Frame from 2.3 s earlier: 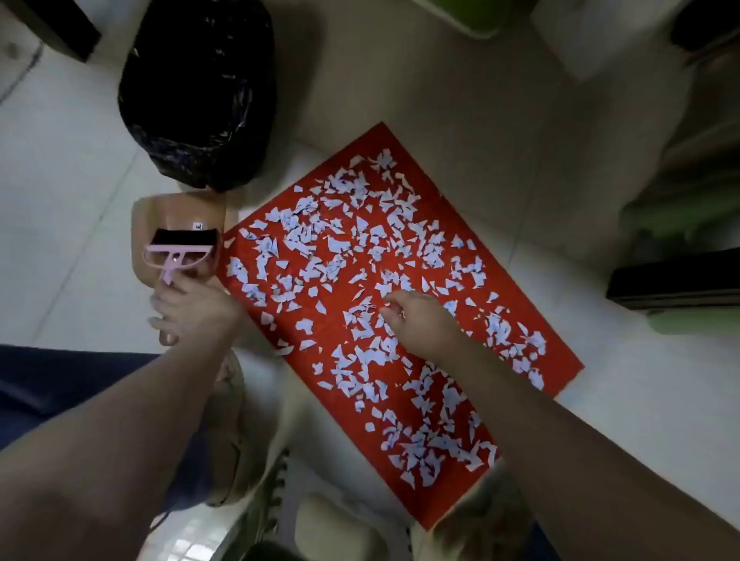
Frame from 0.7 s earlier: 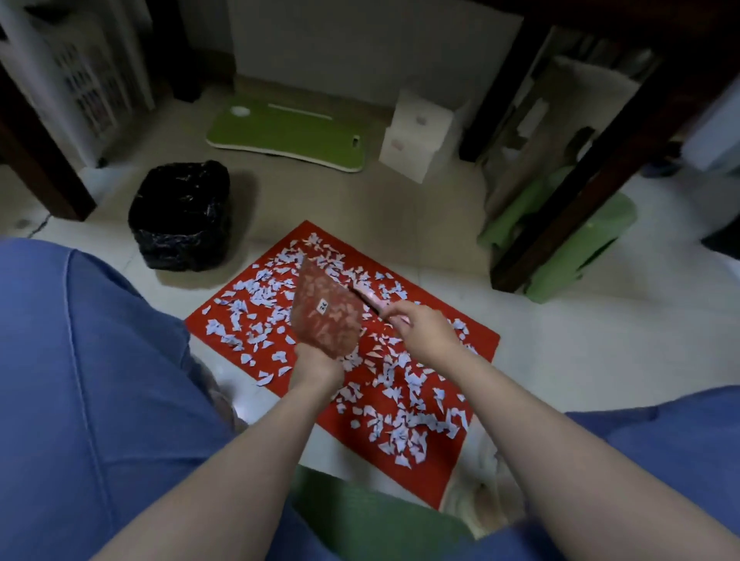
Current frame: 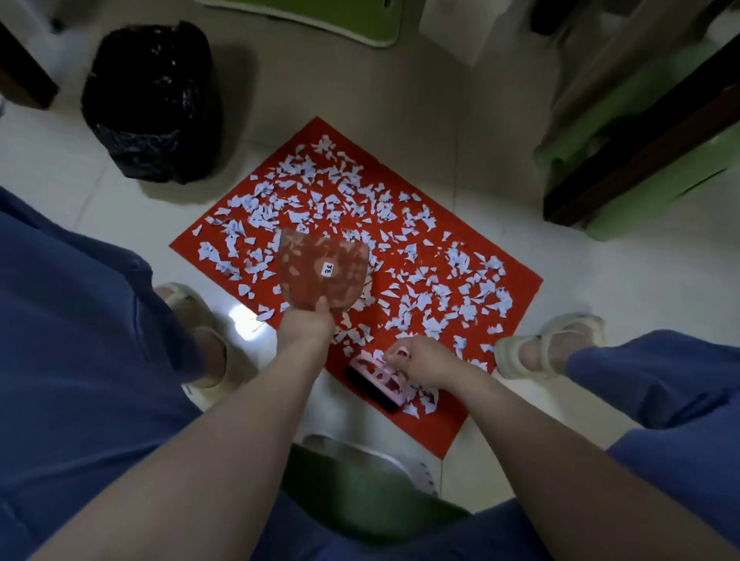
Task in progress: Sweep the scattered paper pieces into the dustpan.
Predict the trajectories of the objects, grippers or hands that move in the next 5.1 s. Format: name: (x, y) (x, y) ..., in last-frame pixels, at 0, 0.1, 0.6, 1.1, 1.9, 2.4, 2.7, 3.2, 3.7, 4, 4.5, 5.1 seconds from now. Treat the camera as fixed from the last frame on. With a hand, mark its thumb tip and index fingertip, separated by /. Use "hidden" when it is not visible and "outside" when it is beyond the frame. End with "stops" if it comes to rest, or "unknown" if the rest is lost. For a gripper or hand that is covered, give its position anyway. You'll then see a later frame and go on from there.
translucent brown dustpan: (323, 271) (321, 275) (316, 278) (294, 281) (273, 279) (256, 277) (246, 279) (240, 279) (248, 277) (270, 275) (317, 285) (350, 290)
small pink hand brush: (377, 381) (378, 388) (383, 355) (375, 342) (335, 357) (325, 351) (332, 332) (325, 324) (337, 307) (354, 353) (384, 376) (411, 392)
white paper scraps: (358, 266) (358, 266) (359, 269) (355, 270) (358, 261) (356, 260) (355, 259) (355, 259) (356, 259) (354, 257) (354, 259) (350, 250)
left hand: (321, 294)/(308, 310) (319, 295)/(307, 312) (316, 297)/(309, 318) (295, 300)/(295, 320) (275, 298)/(288, 318) (263, 301)/(275, 315) (253, 300)/(272, 314) (253, 305)/(271, 315) (256, 302)/(276, 312) (273, 303)/(291, 313) (308, 310)/(317, 325) (340, 304)/(344, 331)
right hand: (387, 353)/(385, 357) (383, 360)/(382, 367) (403, 328)/(401, 339) (392, 313)/(392, 317) (349, 329)/(348, 337) (337, 324)/(340, 327) (346, 308)/(350, 312) (341, 299)/(343, 306) (355, 289)/(354, 292) (372, 329)/(372, 332) (398, 356)/(395, 363) (426, 378)/(419, 375)

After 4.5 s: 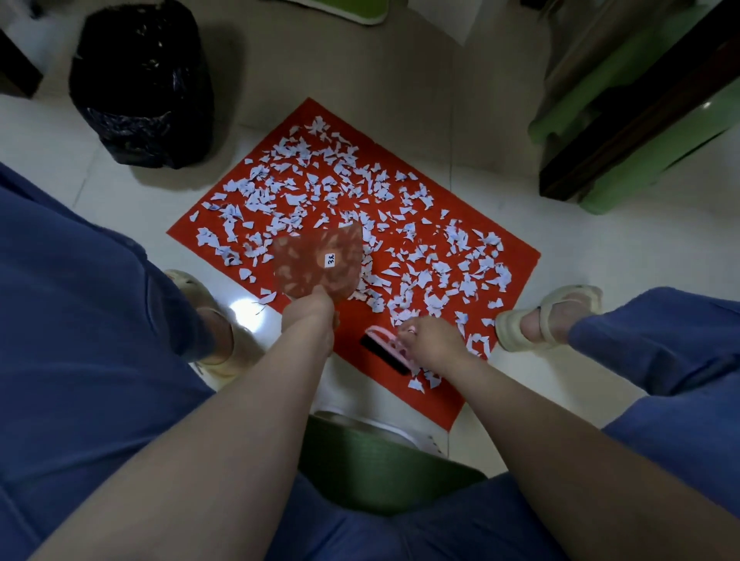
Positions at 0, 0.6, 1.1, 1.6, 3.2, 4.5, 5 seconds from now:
translucent brown dustpan: (319, 261) (353, 265) (356, 265) (388, 249) (376, 269) (385, 273) (389, 275)
small pink hand brush: (390, 349) (416, 363) (411, 369) (447, 389) (432, 374) (430, 340) (454, 352)
white paper scraps: (353, 241) (358, 235) (359, 232) (367, 234) (354, 227) stops
left hand: (312, 286)/(322, 301) (344, 279)/(349, 305) (345, 284)/(353, 307) (373, 269)/(371, 287) (364, 289)/(373, 310) (371, 289)/(378, 311) (374, 292)/(381, 313)
right hand: (403, 329)/(400, 336) (431, 349)/(424, 347) (423, 347)/(418, 351) (457, 376)/(452, 380) (430, 368)/(450, 361) (457, 342)/(447, 342) (477, 347)/(466, 350)

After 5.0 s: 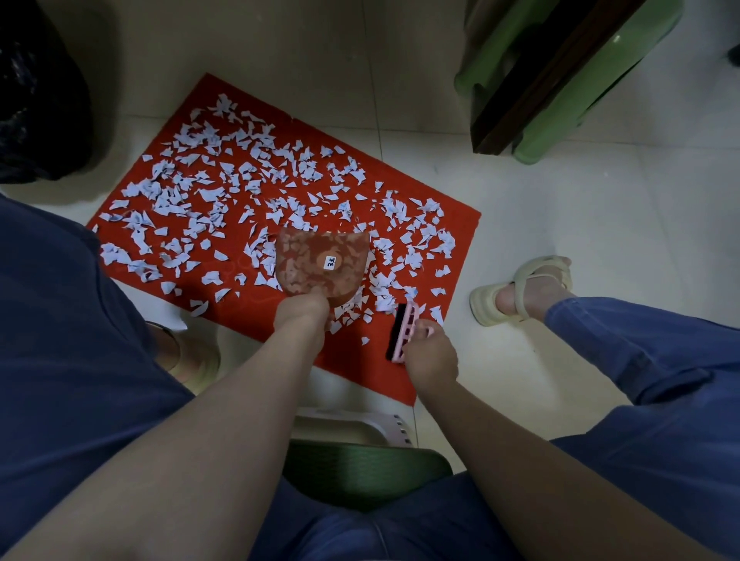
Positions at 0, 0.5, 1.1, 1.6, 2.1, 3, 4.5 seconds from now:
translucent brown dustpan: (323, 265) (324, 265) (325, 263) (331, 264) (333, 264) (332, 266) (343, 263)
small pink hand brush: (402, 332) (423, 324) (422, 318) (433, 319) (421, 317) (404, 323) (435, 308)
left hand: (310, 285)/(321, 307) (315, 281)/(319, 305) (315, 283)/(320, 304) (322, 283)/(323, 304) (319, 283)/(327, 305) (324, 283)/(324, 306) (331, 281)/(326, 305)
right hand: (423, 323)/(415, 328) (442, 308)/(432, 319) (450, 305)/(441, 314) (466, 306)/(455, 318) (428, 296)/(421, 311) (424, 294)/(419, 311) (456, 283)/(447, 303)

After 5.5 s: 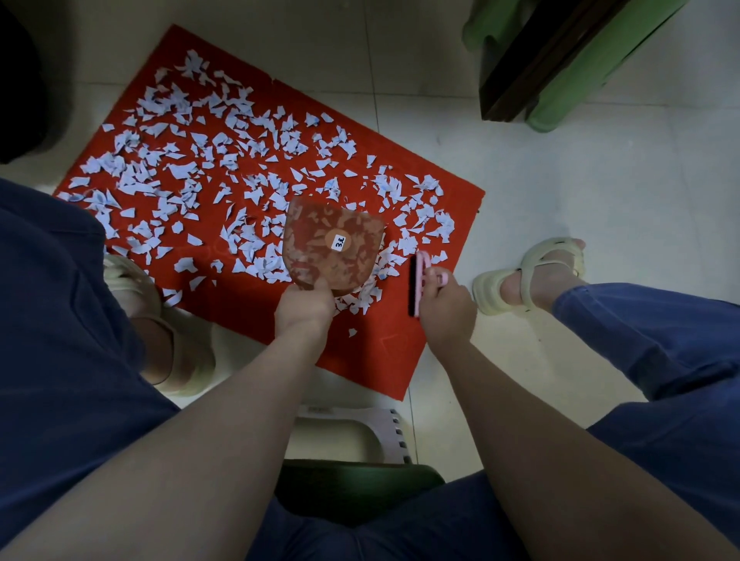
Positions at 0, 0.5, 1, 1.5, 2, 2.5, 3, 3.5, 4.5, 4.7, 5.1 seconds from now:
translucent brown dustpan: (332, 244) (335, 242) (340, 242) (343, 241) (345, 240) (346, 239) (344, 237) (344, 236) (344, 230) stops
small pink hand brush: (420, 283) (448, 275) (414, 268) (414, 273) (429, 259) (442, 248) (449, 240) (460, 231) (454, 231) (427, 234) (450, 214)
left hand: (312, 269)/(311, 290) (316, 271)/(314, 288) (324, 266)/(323, 287) (326, 273)/(324, 288) (329, 271)/(325, 287) (330, 271)/(325, 288) (327, 271)/(325, 286) (328, 269)/(326, 287) stops
right hand: (436, 269)/(429, 279) (468, 256)/(456, 277) (432, 265)/(422, 261) (438, 256)/(429, 265) (444, 244)/(437, 254) (454, 235)/(446, 249) (457, 229)/(450, 251) (464, 224)/(459, 233) (472, 209)/(468, 223) (453, 206)/(447, 231) (460, 201)/(456, 215)

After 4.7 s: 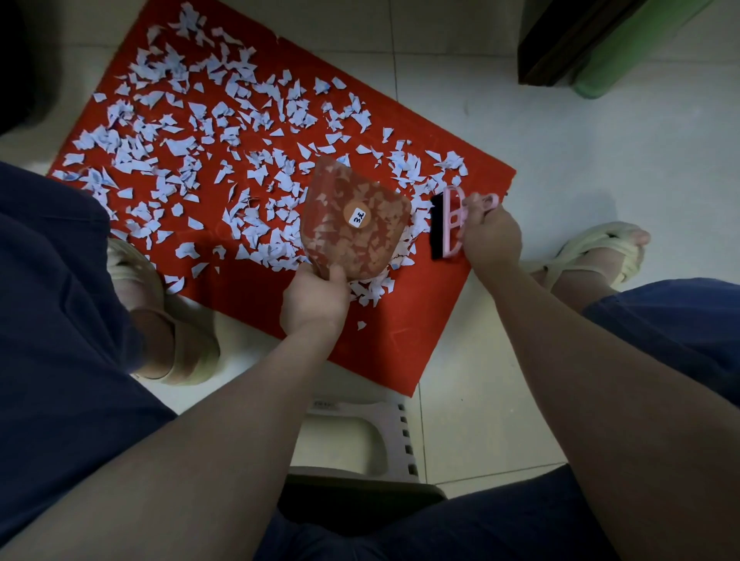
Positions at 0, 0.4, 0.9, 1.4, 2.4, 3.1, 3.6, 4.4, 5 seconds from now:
translucent brown dustpan: (353, 220) (354, 217) (353, 212) (360, 211) (366, 207) (361, 205) (348, 203) (322, 198) (326, 167)
small pink hand brush: (446, 223) (474, 200) (491, 197) (507, 195) (525, 202) (464, 181) (469, 162) (442, 171) (461, 170)
white paper scraps: (266, 158) (266, 158) (268, 157) (267, 157) (267, 156) (266, 154) (261, 159) (247, 168) (242, 164)
left hand: (331, 261)/(328, 280) (331, 259)/(329, 276) (324, 253)/(320, 272) (330, 251)/(324, 265) (334, 247)/(330, 264) (330, 247)/(326, 264) (320, 244)/(315, 264) (297, 244)/(295, 264) (300, 216)/(297, 235)
right hand: (478, 193)/(469, 220) (487, 187)/(481, 201) (503, 184)/(494, 199) (525, 184)/(517, 195) (552, 187)/(541, 199) (487, 168)/(481, 180) (474, 144)/(472, 159) (473, 134)/(476, 164) (492, 129)/(497, 158)

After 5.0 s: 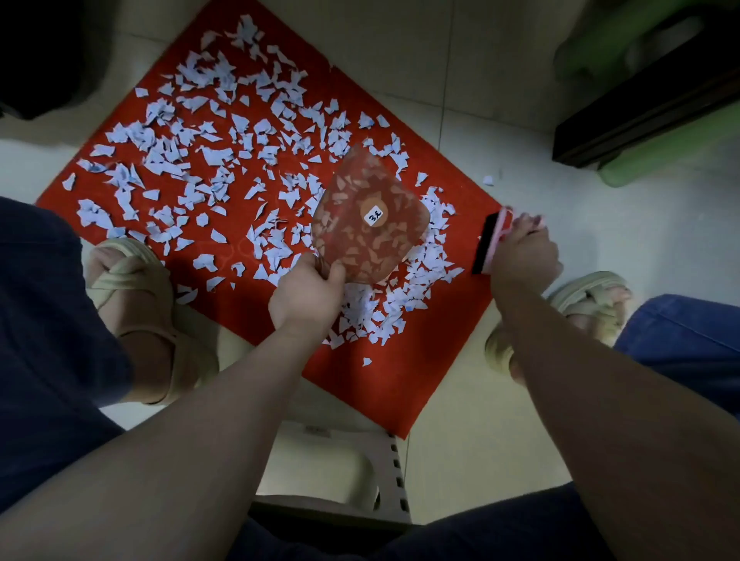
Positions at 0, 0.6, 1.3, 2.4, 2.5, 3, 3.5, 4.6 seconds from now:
translucent brown dustpan: (368, 216) (371, 232) (385, 241) (375, 232) (373, 231) (366, 233) (349, 229) (340, 241)
small pink hand brush: (493, 241) (504, 260) (507, 254) (483, 184) (478, 202) (467, 202) (457, 204) (466, 218)
left hand: (333, 259)/(325, 276) (337, 267)/(327, 289) (347, 274)/(336, 297) (344, 268)/(336, 285) (342, 267)/(334, 286) (336, 272)/(327, 289) (319, 269)/(310, 286) (308, 274)/(296, 296)
right hand: (532, 214)/(528, 236) (529, 249)/(524, 254) (544, 241)/(533, 252) (504, 178)/(494, 184) (519, 175)/(506, 193) (488, 193)/(477, 200) (471, 193)/(463, 202) (469, 211)/(468, 221)

